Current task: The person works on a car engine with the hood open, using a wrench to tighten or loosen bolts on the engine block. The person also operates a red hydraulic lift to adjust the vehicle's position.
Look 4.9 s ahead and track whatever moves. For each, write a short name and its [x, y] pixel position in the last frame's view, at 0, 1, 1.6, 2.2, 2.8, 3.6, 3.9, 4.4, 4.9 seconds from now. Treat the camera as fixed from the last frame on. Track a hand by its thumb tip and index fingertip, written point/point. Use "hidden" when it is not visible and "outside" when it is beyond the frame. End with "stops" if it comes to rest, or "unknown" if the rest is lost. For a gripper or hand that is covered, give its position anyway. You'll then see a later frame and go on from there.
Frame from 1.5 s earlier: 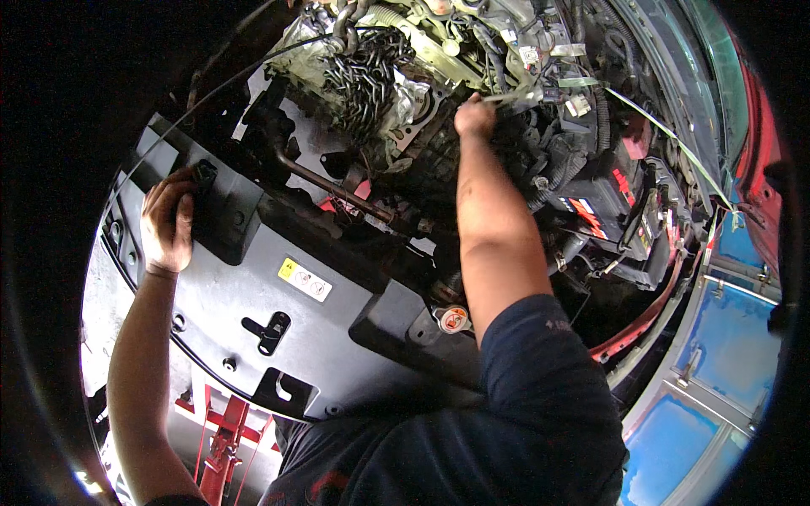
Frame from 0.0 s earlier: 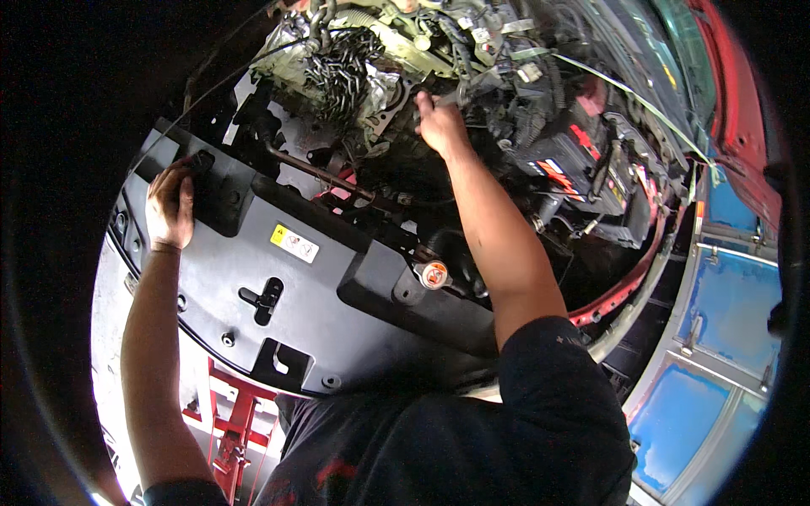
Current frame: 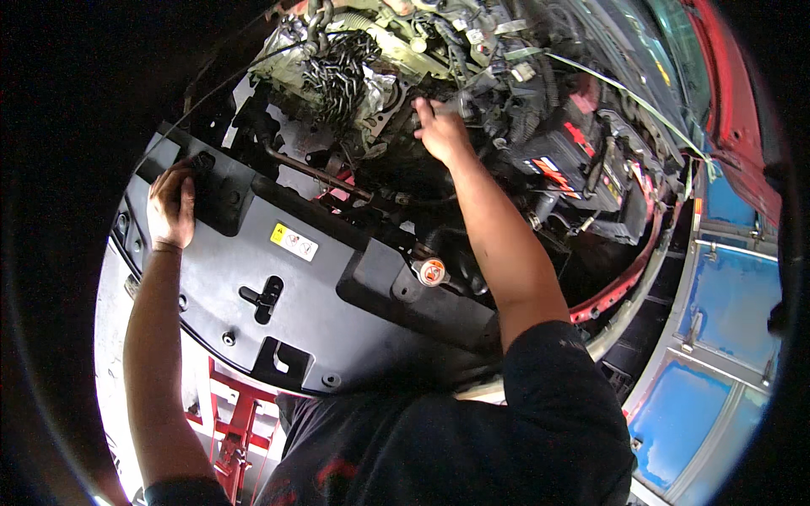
silver combination wrench: [443, 108] [515, 337] [505, 327] [502, 324] [501, 322] [498, 318] [497, 311] [501, 312] [506, 319]
left hand: [187, 177]/[186, 170] [371, 156]/[367, 155] [380, 78]/[369, 76] [394, 69]/[377, 62] [647, 39]/[640, 27] [653, 52]/[660, 68] [635, 48]/[639, 53] [653, 57]/[656, 62] [550, 126]/[568, 112]
right hand: [415, 100]/[419, 104] [553, 311]/[554, 294] [526, 311]/[534, 292] [538, 318]/[549, 299] [551, 325]/[563, 308] [555, 317]/[564, 299] [542, 311]/[547, 294] [549, 302]/[558, 287] [549, 326]/[562, 311]

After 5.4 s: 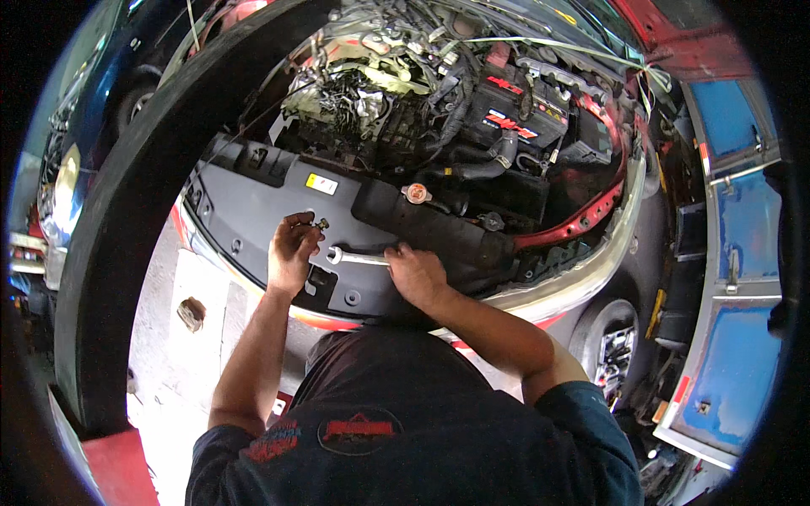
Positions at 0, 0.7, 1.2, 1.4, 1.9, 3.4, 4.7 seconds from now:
metal bolt: [315, 225] [384, 130] hidden hidden hidden hidden hidden
left hand: [317, 231]/[314, 221] [271, 142]/[257, 133] [267, 138]/[260, 127] [268, 139]/[262, 129] [272, 136]/[267, 128] [263, 148]/[259, 136] [263, 150]/[258, 137]
right hand: [394, 271]/[395, 260] [388, 129]/[387, 129] [392, 133]/[392, 137] [393, 135]/[397, 138] [396, 147]/[401, 147] [389, 134]/[387, 140] [390, 134]/[386, 139]

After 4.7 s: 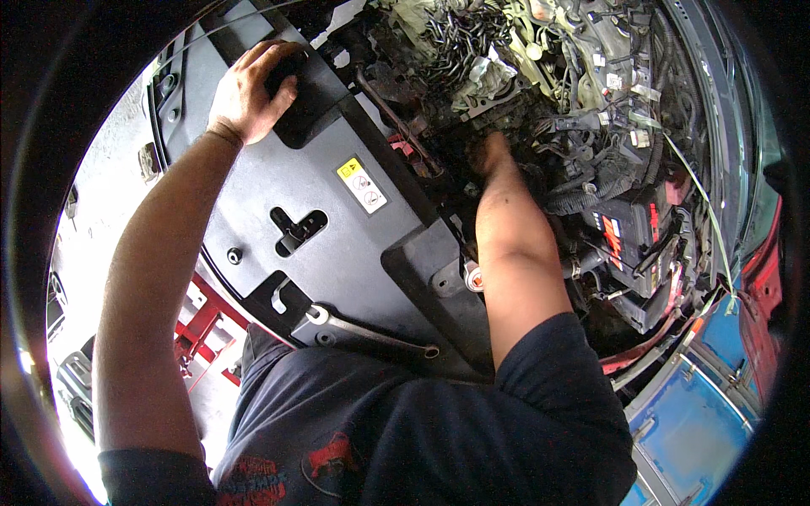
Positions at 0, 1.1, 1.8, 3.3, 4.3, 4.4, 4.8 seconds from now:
silver combination wrench: [372, 335] [372, 335] [372, 335] [556, 162] [520, 132] [523, 125] [525, 122]
right hand: [484, 131]/[474, 131] [487, 128]/[480, 131] [483, 132]/[476, 133] [543, 155]/[533, 162] [493, 124]/[494, 132] [498, 120]/[496, 125] [502, 117]/[499, 121]

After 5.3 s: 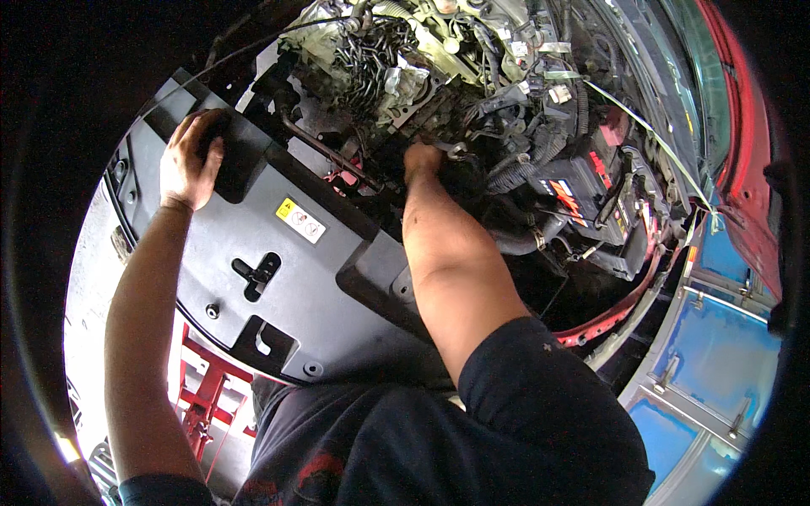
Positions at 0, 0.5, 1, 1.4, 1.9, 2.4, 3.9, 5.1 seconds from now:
silver combination wrench: [439, 147] [462, 112] [437, 148] [438, 132] [450, 117] [442, 137] [448, 129] [436, 148]
right hand: [422, 136]/[427, 137] [430, 121]/[428, 126] [420, 138]/[422, 141] [415, 124]/[421, 130] [426, 127]/[431, 129] [421, 132]/[426, 133] stops

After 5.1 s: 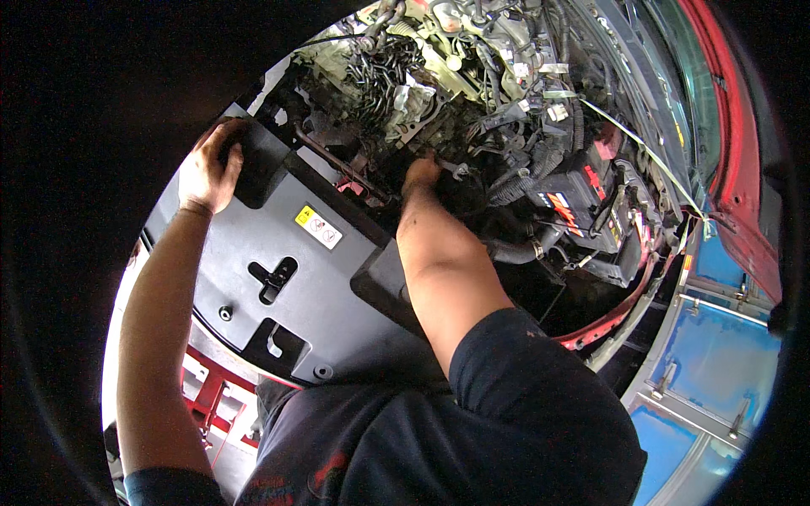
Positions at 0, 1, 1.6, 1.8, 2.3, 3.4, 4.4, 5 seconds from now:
silver combination wrench: [442, 163] [451, 150] [453, 156] [439, 163] [462, 128] [424, 173] [463, 132] [450, 148]
right hand: [425, 151]/[420, 154] [419, 141]/[422, 143] [429, 146]/[429, 156] [415, 151]/[421, 157] [434, 135]/[435, 140] [409, 158]/[419, 151] [432, 141]/[433, 145] [420, 147]/[426, 153]

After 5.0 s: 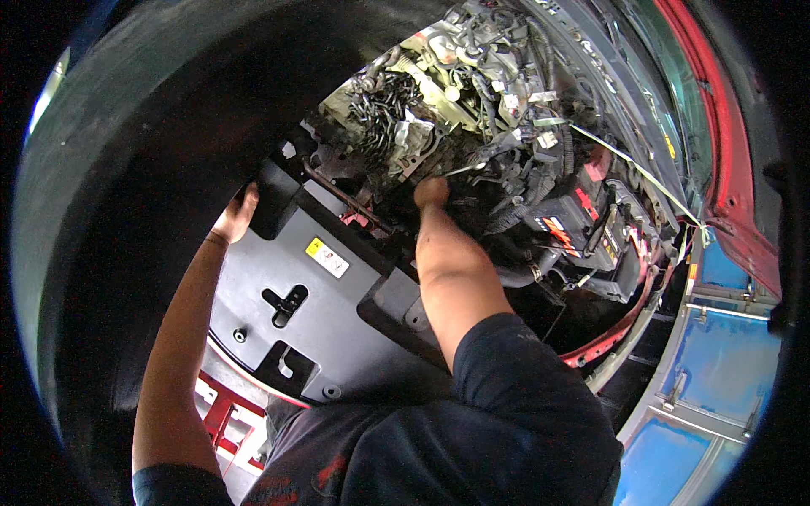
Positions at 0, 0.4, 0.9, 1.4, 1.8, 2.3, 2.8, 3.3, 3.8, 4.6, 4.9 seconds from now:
silver combination wrench: [451, 173] [455, 156] [445, 184] [462, 153] [444, 188] [465, 158] [439, 186] [462, 152] [446, 184] [460, 153] [453, 178]
right hand: [422, 173]/[428, 178] [434, 165]/[440, 171] [425, 180]/[428, 182] [439, 163]/[443, 167] [428, 176]/[428, 181] [437, 162]/[437, 167] [412, 186]/[422, 188] [434, 159]/[435, 165] [430, 175]/[429, 184] [438, 159]/[440, 164] [430, 170]/[435, 185]

